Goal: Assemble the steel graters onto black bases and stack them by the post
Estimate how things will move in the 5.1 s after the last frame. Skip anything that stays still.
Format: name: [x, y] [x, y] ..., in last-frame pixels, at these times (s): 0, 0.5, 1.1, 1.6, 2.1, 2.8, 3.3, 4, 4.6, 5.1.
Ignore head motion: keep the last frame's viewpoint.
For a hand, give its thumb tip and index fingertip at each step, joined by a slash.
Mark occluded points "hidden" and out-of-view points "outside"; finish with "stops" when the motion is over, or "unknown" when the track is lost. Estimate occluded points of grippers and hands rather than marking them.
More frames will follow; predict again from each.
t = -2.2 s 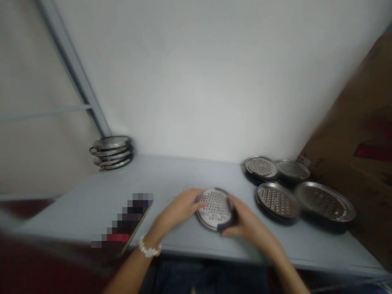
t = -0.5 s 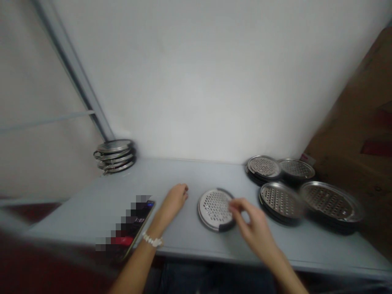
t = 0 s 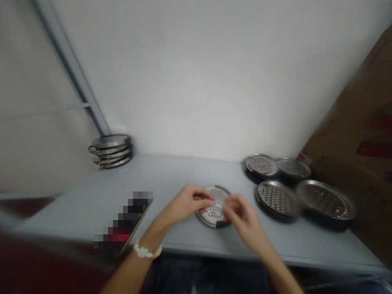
left hand: [213, 204]/[213, 201] [227, 208]/[223, 210] [228, 202]/[223, 204] [228, 203]/[224, 201] [230, 204]/[225, 200] [221, 196]/[218, 193] [224, 203]/[229, 206] [223, 201]/[227, 199] [222, 219]/[227, 198] [206, 187]/[207, 190]
right hand: [224, 206]/[225, 206] [223, 212]/[217, 214] [226, 211]/[220, 214] [226, 209]/[222, 217] [229, 211]/[225, 219] [222, 211]/[217, 214] [224, 207]/[219, 201] [224, 206]/[220, 203] [243, 191]/[238, 197] [227, 197]/[225, 201]

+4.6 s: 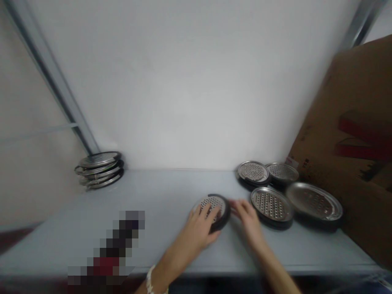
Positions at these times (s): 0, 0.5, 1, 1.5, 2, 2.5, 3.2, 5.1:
left hand: [218, 232]/[221, 209] [199, 200]/[201, 202] [211, 221]/[216, 222] [209, 230]/[212, 232] [207, 228]/[214, 233] [208, 229]/[212, 235] [210, 228]/[214, 234] unknown
right hand: [235, 200]/[231, 207] [221, 208]/[219, 212] [213, 223]/[211, 226] [216, 232]/[212, 234] [218, 230]/[214, 234] [217, 231]/[215, 238] [220, 230]/[216, 239] [234, 236]/[227, 232]

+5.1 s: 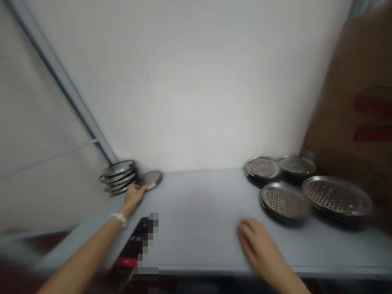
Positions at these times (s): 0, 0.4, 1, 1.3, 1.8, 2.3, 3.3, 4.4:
perforated steel grater lid: [285, 202] [283, 201] [226, 211] [220, 211] [197, 210] [195, 210] [188, 201] [187, 203]
olive metal tray: hidden hidden [226, 219] [228, 222] [242, 217] [233, 223] [220, 220] [219, 222]
black round base: [285, 208] [283, 208] [229, 221] [232, 223] [248, 219] [252, 215] [260, 208] [260, 208]
round metal mesh insert: hidden hidden hidden hidden [197, 210] [195, 210] [191, 200] [220, 221]
right hand: [244, 235]/[238, 232] [282, 222]/[287, 215] [240, 212]/[240, 215] [239, 212]/[235, 203] [258, 204]/[256, 200] [261, 203]/[260, 198] [229, 237]/[230, 219] [234, 240]/[232, 215]

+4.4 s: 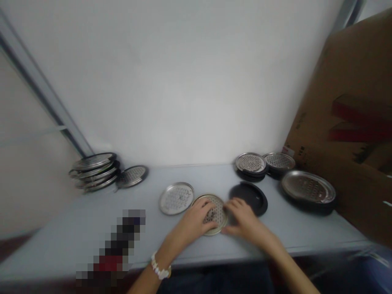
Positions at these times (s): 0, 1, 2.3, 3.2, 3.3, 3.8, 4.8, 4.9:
perforated steel grater lid: [177, 198] [177, 198] [175, 192] [207, 207] [207, 207] [172, 167] [208, 211] [208, 211]
left hand: [216, 223]/[218, 208] [191, 211]/[192, 194] [162, 179]/[167, 184] [198, 194]/[198, 196] [198, 194]/[198, 195] [162, 182]/[163, 180] [193, 201]/[193, 201] [194, 201]/[193, 202]
right hand: [223, 231]/[221, 208] [222, 234]/[221, 215] [223, 232]/[221, 214] [225, 231]/[223, 198] stops

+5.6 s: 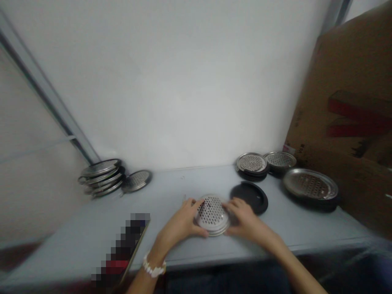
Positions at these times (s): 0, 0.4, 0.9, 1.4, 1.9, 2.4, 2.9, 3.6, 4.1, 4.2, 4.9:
perforated steel grater lid: [212, 214] [212, 213] [212, 215] [212, 214] [212, 214] [213, 214] [225, 215] [222, 213] [223, 212] [223, 212] [220, 212]
black round base: [249, 198] [249, 198] [249, 198] [248, 199] [243, 195] [244, 199] [232, 212] [226, 211] [225, 210] stops
left hand: [207, 238]/[206, 200] [208, 241]/[207, 199] [208, 240]/[208, 201] [210, 240]/[208, 202] [210, 240]/[208, 202] [210, 240]/[208, 201] [225, 244]/[219, 201] [220, 239]/[216, 200] [218, 238]/[216, 201] [218, 236]/[217, 200] [216, 233]/[215, 198]
right hand: [227, 234]/[221, 205] [226, 232]/[221, 205] [226, 234]/[221, 207] [258, 193]/[260, 181] [254, 193]/[249, 178] [252, 193]/[249, 182] [236, 202]/[237, 197] [236, 203]/[233, 193] [238, 202]/[233, 191] [238, 201]/[232, 191] [235, 206]/[232, 196]

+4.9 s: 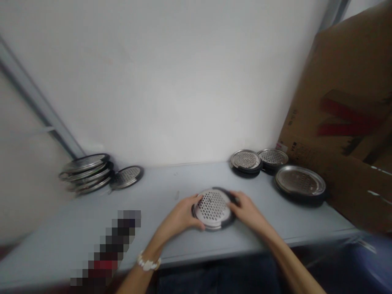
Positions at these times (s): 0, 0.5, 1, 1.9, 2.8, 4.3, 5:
perforated steel grater lid: [213, 208] [215, 209] [215, 208] [217, 210] [217, 202] [219, 203] [217, 209]
black round base: [216, 208] [218, 209] [218, 208] [219, 210] [221, 200] [222, 203] [220, 208]
left hand: [209, 230]/[209, 195] [212, 235]/[208, 196] [213, 237]/[210, 197] [208, 230]/[209, 199] [203, 191]/[202, 201] [214, 221]/[207, 186] [192, 203]/[194, 194]
right hand: [229, 202]/[226, 192] [230, 201]/[226, 193] [231, 200]/[225, 191] [233, 201]/[226, 193] [228, 190]/[224, 189] [237, 186]/[228, 186] [231, 195]/[229, 194]

